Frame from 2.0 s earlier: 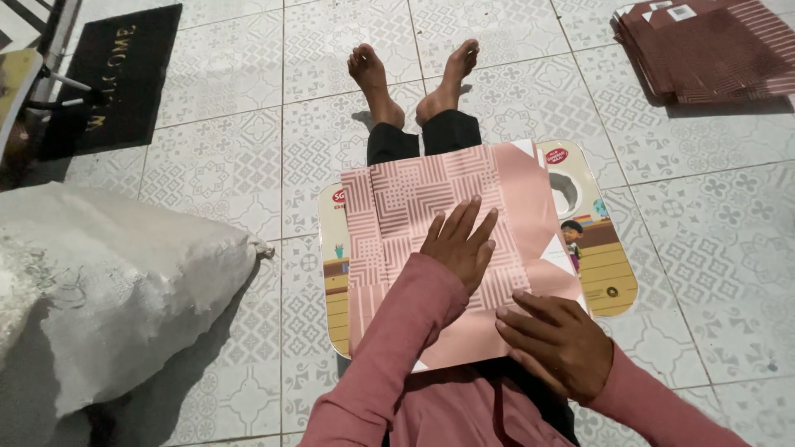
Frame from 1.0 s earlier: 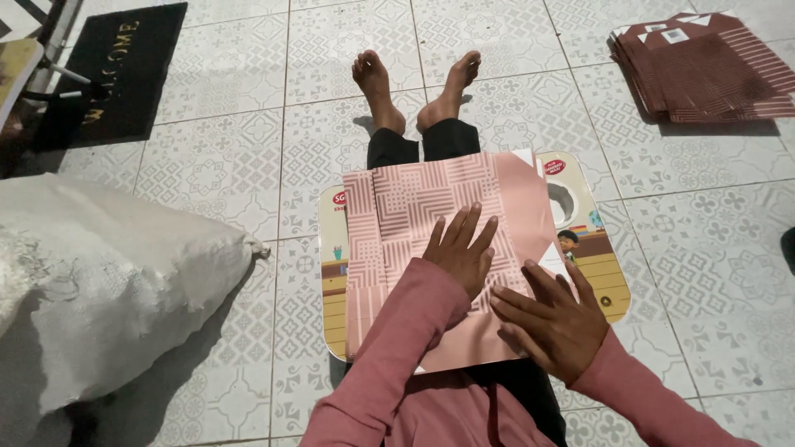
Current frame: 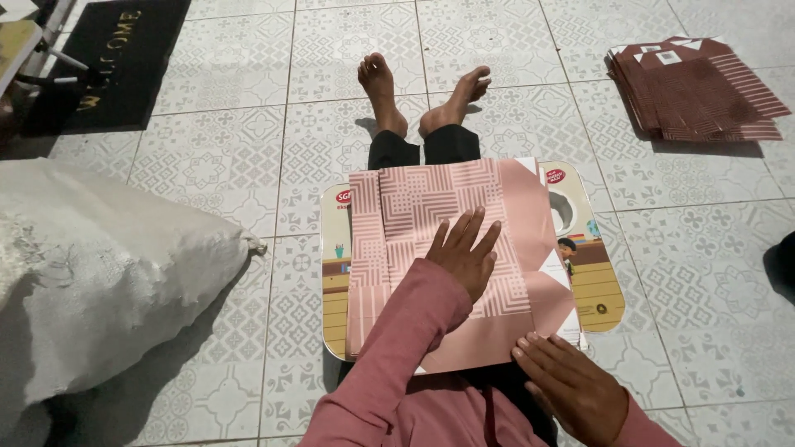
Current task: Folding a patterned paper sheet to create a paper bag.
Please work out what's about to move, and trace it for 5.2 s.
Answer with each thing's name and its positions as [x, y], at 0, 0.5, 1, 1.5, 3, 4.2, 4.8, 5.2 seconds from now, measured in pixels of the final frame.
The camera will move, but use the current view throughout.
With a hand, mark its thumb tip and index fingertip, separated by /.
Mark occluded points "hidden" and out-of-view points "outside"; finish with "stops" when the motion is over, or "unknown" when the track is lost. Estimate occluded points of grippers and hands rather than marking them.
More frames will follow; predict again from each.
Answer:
pink patterned paper bag: [455, 264] [458, 264] [461, 265] [457, 257] [505, 136] [507, 128] [509, 105] [508, 106]
left hand: [490, 256]/[497, 224] [501, 247]/[493, 214] [512, 264]/[500, 211] [490, 381]/[512, 326] [546, 286]/[531, 183] [460, 142]/[480, 143] [524, 206]/[501, 157] [514, 194]/[504, 170]
right hand: [528, 383]/[515, 356] [492, 288]/[477, 270] [478, 203]/[466, 186] [475, 174]/[472, 148] [582, 275]/[580, 212] [558, 156]/[493, 107] [538, 229]/[522, 149] [528, 219]/[521, 158]

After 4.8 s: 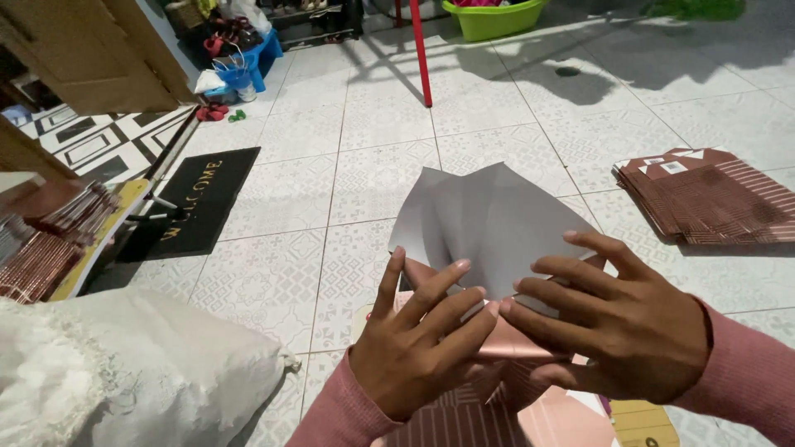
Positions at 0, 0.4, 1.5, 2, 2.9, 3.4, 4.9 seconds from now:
pink patterned paper bag: [491, 276] [492, 273] [491, 276] [517, 277] [511, 296] [517, 314] [511, 376]
left hand: [509, 362]/[489, 317] [502, 349]/[494, 325] [496, 326]/[503, 321] [532, 396]/[510, 346] [519, 358]/[514, 369] [531, 410]/[522, 384] [488, 337]/[500, 343]
right hand: [528, 379]/[507, 308] [524, 366]/[508, 313] [546, 341]/[557, 348] [560, 347]/[547, 327] [560, 387]/[532, 366] [603, 411]/[566, 374] [516, 335]/[512, 321]

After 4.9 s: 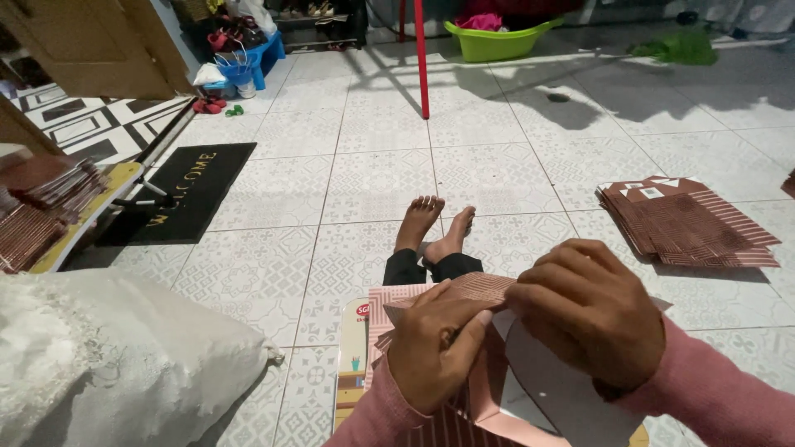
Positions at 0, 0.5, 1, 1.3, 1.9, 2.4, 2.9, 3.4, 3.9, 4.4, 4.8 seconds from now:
pink patterned paper bag: [509, 348] [510, 343] [514, 301] [508, 280] [511, 281] [489, 276] [489, 281] [498, 285] [509, 311] [503, 304] [507, 298]
left hand: [489, 313]/[499, 320] [484, 312]/[495, 302] [584, 425]/[524, 374] [499, 327]/[483, 372] [505, 329]/[498, 360] [513, 339]/[488, 286] [510, 338]/[494, 298] [508, 350]/[502, 346] [528, 405]/[521, 380] [523, 382]/[499, 374] [511, 364]/[506, 376]
right hand: [517, 308]/[513, 298] [559, 302]/[568, 312] [557, 238]/[556, 227] [538, 343]/[534, 296] [581, 378]/[568, 393] [540, 311]/[510, 277] [528, 360]/[509, 276] [517, 390]/[515, 336] [551, 407]/[532, 370] [539, 420]/[521, 360] [544, 396]/[522, 367]

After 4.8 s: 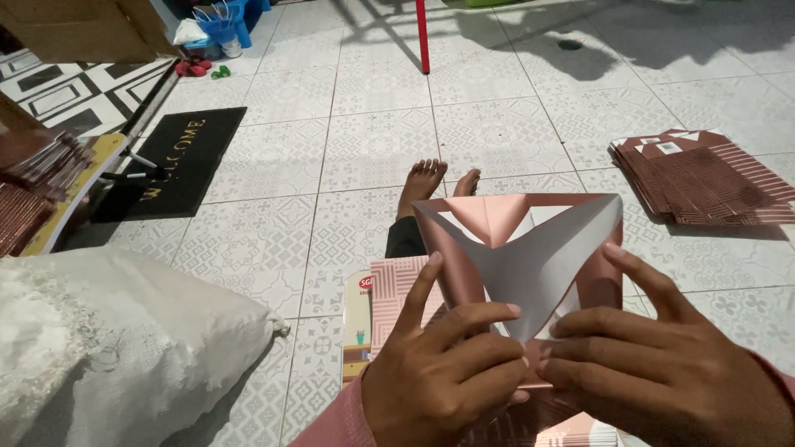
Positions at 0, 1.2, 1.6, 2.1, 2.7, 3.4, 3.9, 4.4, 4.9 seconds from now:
pink patterned paper bag: [518, 283] [513, 275] [513, 274] [526, 281] [534, 311] [500, 345] [495, 343] [482, 329] [509, 313]
left hand: [523, 360]/[517, 370] [504, 329]/[495, 364] [588, 422]/[534, 348] [554, 351]/[540, 365] [582, 443]/[542, 399] [513, 369]/[537, 328] [519, 367]/[534, 341] [518, 370]/[531, 356] [511, 394]/[527, 376]
right hand: [560, 392]/[534, 359] [572, 353]/[550, 317] [589, 352]/[570, 341] [605, 385]/[575, 370] [593, 427]/[585, 395] [567, 366]/[571, 329] [578, 362]/[563, 340] [543, 374]/[533, 359] [550, 412]/[599, 403]

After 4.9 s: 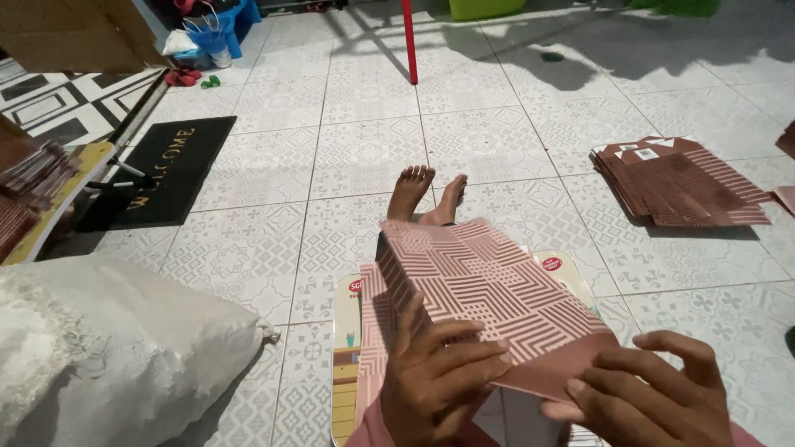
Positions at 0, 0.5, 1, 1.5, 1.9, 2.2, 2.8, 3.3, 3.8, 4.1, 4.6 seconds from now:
pink patterned paper bag: [491, 304] [493, 338] [481, 346] [474, 339] [472, 338] [467, 337] [472, 345] [470, 336] [466, 343] stops
left hand: [492, 380]/[507, 363] [415, 396]/[429, 373] [399, 411]/[423, 372] [412, 386]/[428, 380] [421, 385]/[439, 377] [412, 381]/[439, 375] [424, 369]/[426, 357] [455, 374]/[441, 347] [457, 401]/[442, 353] [430, 399]/[431, 373] [437, 402]/[423, 376]
right hand: [531, 398]/[574, 386] [573, 415]/[575, 346] [555, 395]/[534, 359] [544, 381]/[521, 364] [537, 380]/[516, 367] [534, 379]/[513, 374] [533, 367]/[532, 352] [513, 367]/[509, 348] [510, 407]/[504, 352] [526, 401]/[519, 367] [512, 405]/[497, 363]

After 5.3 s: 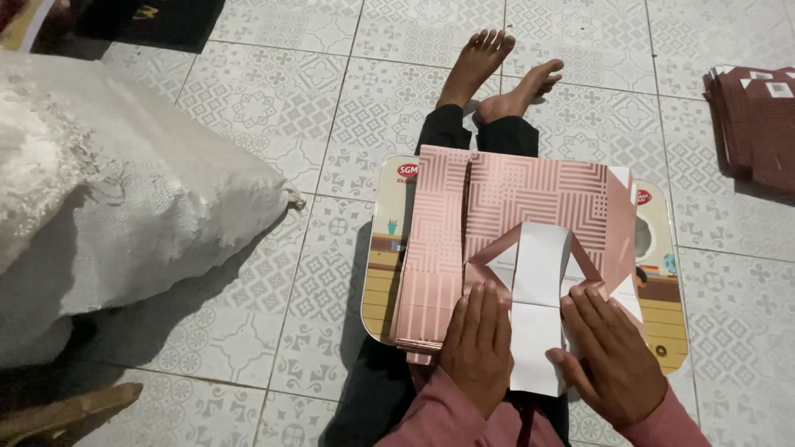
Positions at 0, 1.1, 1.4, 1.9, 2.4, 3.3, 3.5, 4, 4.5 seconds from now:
left hand: [499, 323]/[504, 296] [502, 338]/[507, 296] [505, 332]/[513, 291] [508, 293]/[509, 281] [513, 291]/[509, 272] [542, 298]/[563, 254] [564, 305]/[581, 268] [561, 310]/[580, 284] [558, 313]/[584, 283]
right hand: [555, 353]/[565, 303] [517, 348]/[513, 302] [582, 330]/[552, 294] [584, 313]/[565, 270] [554, 293]/[541, 244] [597, 325]/[593, 277] [583, 310]/[578, 267] [596, 364]/[592, 329] [570, 408]/[556, 373]

